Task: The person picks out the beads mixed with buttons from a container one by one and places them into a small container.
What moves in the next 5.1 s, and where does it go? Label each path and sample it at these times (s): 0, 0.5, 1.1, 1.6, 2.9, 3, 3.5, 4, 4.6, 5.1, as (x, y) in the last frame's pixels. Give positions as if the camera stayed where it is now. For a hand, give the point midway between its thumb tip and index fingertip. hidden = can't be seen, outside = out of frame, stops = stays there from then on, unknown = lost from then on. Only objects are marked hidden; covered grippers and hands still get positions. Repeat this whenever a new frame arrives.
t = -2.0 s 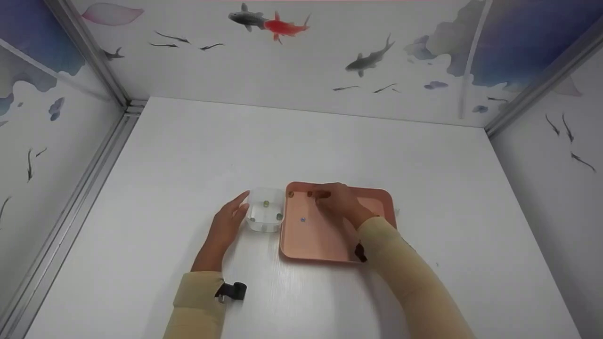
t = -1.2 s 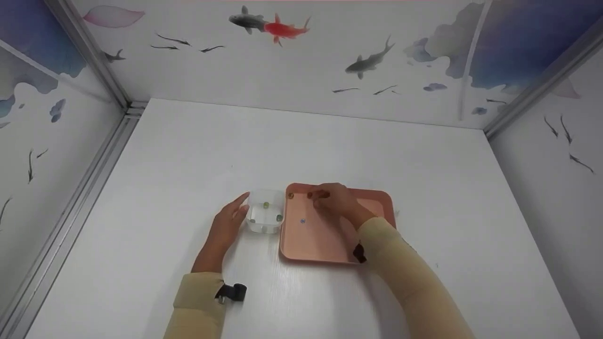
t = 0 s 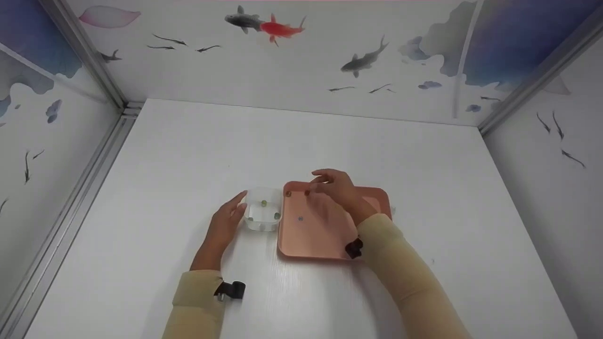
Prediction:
pale green glass bead: (310, 186) (310, 184) (304, 183) (295, 184) (276, 192) (274, 193) (268, 198) (265, 201) (263, 205) hidden
right hand: (316, 180) (317, 177) (311, 176) (302, 180) (281, 190) (280, 191) (274, 195) (270, 198) stops

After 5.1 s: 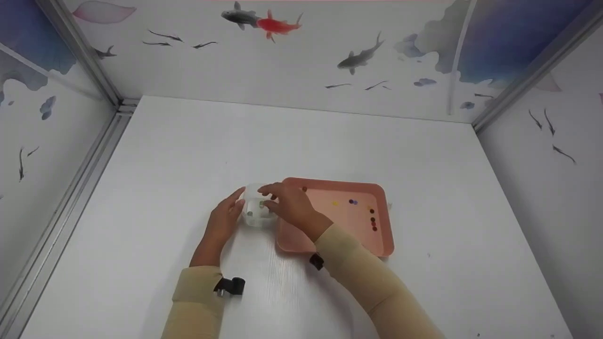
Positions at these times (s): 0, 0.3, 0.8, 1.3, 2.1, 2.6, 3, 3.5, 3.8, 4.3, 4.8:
right hand: (267, 199) (271, 196) (276, 194) (287, 186) (304, 174) (308, 172) (310, 174) (309, 179) (308, 180) (309, 182) (309, 185)

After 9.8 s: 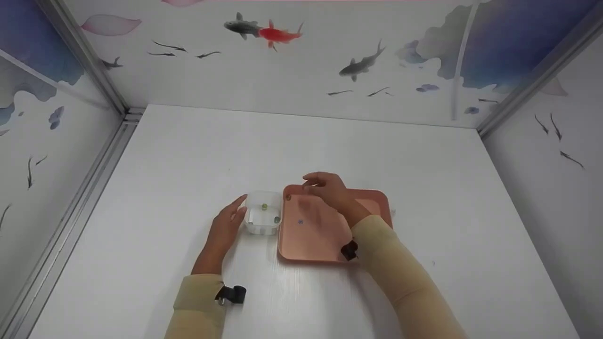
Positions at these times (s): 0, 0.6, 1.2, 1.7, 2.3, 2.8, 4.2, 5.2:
dark green glass bead: (304, 186) (298, 183) (292, 182) (286, 185) (278, 189) (270, 193) (262, 204) (253, 207)
right hand: (308, 184) (302, 181) (297, 180) (291, 184) (284, 188) (274, 192) (266, 203) (268, 199)

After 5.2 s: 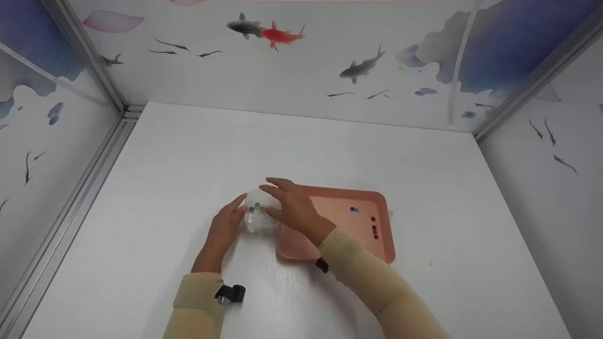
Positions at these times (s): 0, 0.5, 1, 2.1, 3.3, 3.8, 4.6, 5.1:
right hand: (268, 198) (273, 197) (281, 195) (291, 188) (299, 182) (298, 188) (291, 196) (291, 198)

